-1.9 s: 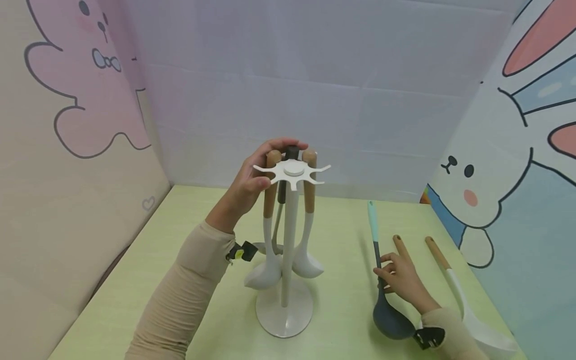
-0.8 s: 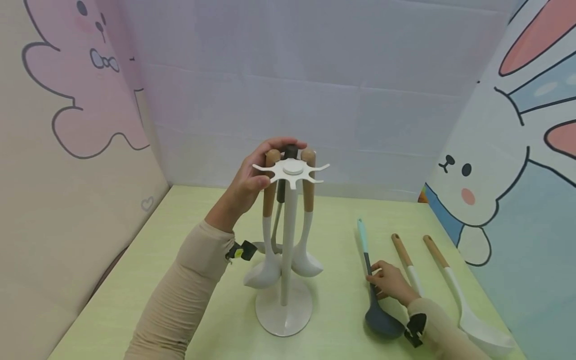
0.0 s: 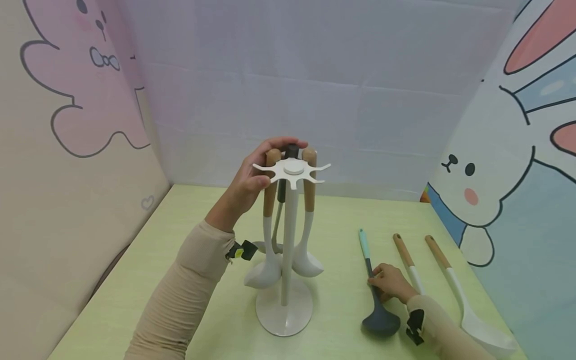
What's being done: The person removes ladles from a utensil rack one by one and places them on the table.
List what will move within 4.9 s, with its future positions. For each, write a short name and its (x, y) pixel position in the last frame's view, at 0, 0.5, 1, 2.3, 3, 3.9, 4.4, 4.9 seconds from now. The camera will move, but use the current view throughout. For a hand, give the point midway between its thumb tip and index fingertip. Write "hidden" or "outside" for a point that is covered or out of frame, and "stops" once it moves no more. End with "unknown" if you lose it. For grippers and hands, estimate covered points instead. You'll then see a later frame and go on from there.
dark ladle with teal handle: (373, 290) (376, 291) (376, 291) (383, 321) stops
left hand: (285, 159) (283, 159) (283, 159) (282, 156) (267, 157) (287, 173) (290, 175) (289, 178)
right hand: (370, 280) (371, 281) (372, 281) (340, 219) (309, 211) (305, 215) stops

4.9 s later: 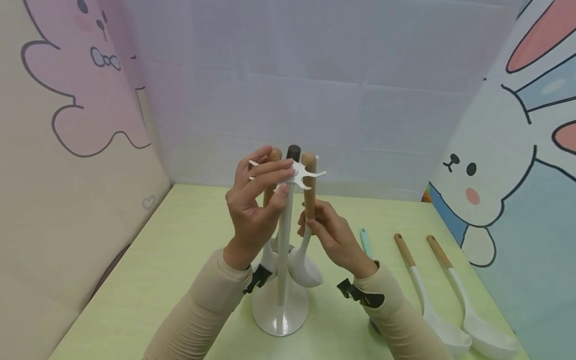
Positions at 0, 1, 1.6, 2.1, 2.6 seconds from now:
white ladle with wooden handle: (309, 227) (313, 224) (317, 223) (325, 224) (331, 226)
left hand: (285, 178) (282, 177) (279, 176) (274, 175) (267, 175)
right hand: (303, 215) (307, 210) (312, 209) (320, 210) (328, 209)

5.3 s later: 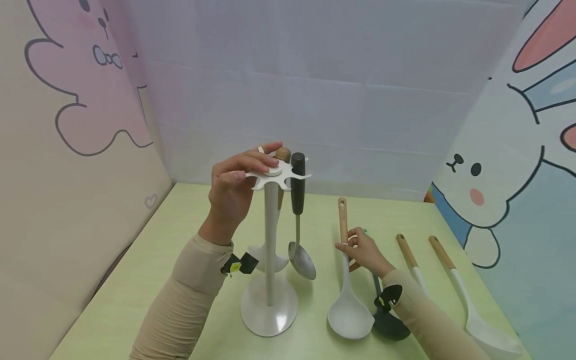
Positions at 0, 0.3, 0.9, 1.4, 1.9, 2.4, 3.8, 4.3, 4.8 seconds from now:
white ladle with wooden handle: (346, 266) (346, 267) (346, 270) (346, 272) (347, 275) (348, 276) (349, 311) stops
right hand: (340, 242) (340, 242) (339, 245) (338, 250) (339, 253) (341, 251) (293, 225) (292, 229) (293, 231)

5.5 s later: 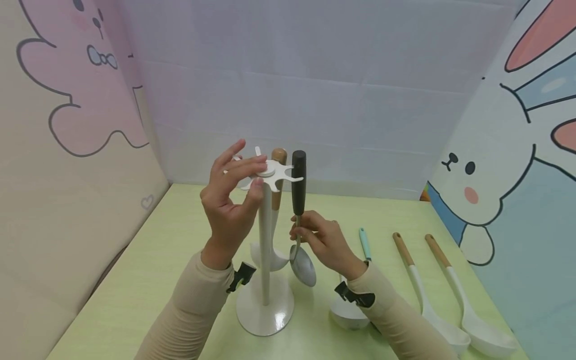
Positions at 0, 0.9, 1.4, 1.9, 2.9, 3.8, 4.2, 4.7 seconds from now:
steel ladle with black handle: (299, 221) (304, 219) (313, 221) (315, 225) (308, 244) (306, 257) (306, 260) (310, 265)
white ladle with wooden handle: (275, 218) (275, 218) (275, 218) (275, 218) (278, 226) (276, 230) (274, 232) (273, 235)
white utensil rack: (265, 242) (264, 241) (263, 242) (261, 241) (251, 242) (246, 242) stops
left hand: (257, 173) (256, 172) (255, 173) (250, 173) (235, 172) (229, 171) stops
right hand: (293, 227) (298, 223) (307, 222) (310, 223) (303, 236) (301, 243) (303, 246) (306, 249)

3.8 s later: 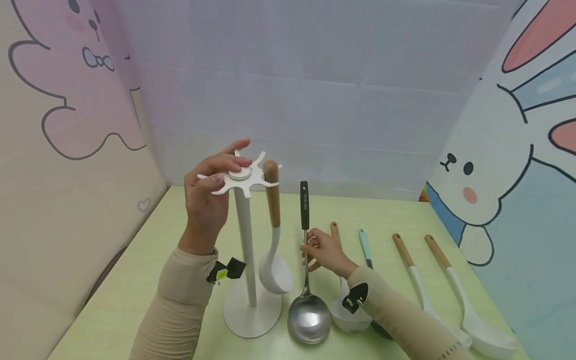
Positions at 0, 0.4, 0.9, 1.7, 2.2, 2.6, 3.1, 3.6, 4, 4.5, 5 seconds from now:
steel ladle with black handle: (306, 259) (306, 262) (310, 267) (312, 270) (311, 272) stops
white ladle with wooden handle: (276, 233) (275, 235) (274, 238) (273, 240) (269, 243) stops
left hand: (228, 173) (226, 174) (225, 173) (225, 172) (225, 172) (224, 169) (222, 170) (222, 169) (222, 168) (216, 152) (219, 191)
right hand: (301, 245) (303, 248) (306, 251) (308, 255) (307, 259) (307, 260) (307, 259) (308, 255) (310, 215) (296, 154) (243, 156)

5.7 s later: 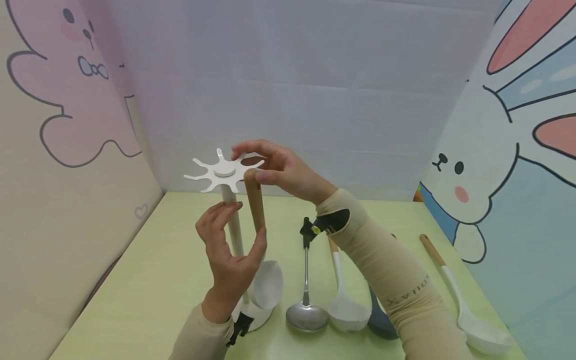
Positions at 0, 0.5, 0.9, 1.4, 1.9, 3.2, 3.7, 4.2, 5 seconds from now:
white ladle with wooden handle: (261, 240) (253, 241) (249, 239) (243, 239) (241, 236) (237, 236) (235, 234) (230, 237) (212, 249)
white utensil rack: (236, 240) (237, 237) (237, 233) (246, 229) stops
left hand: (248, 217) (244, 214) (241, 213) (244, 214) (241, 212) (238, 211) (238, 205) (234, 211) (211, 217)
right hand: (240, 162) (239, 167) (238, 169) (235, 175) (240, 179) (249, 153) (250, 156) stops

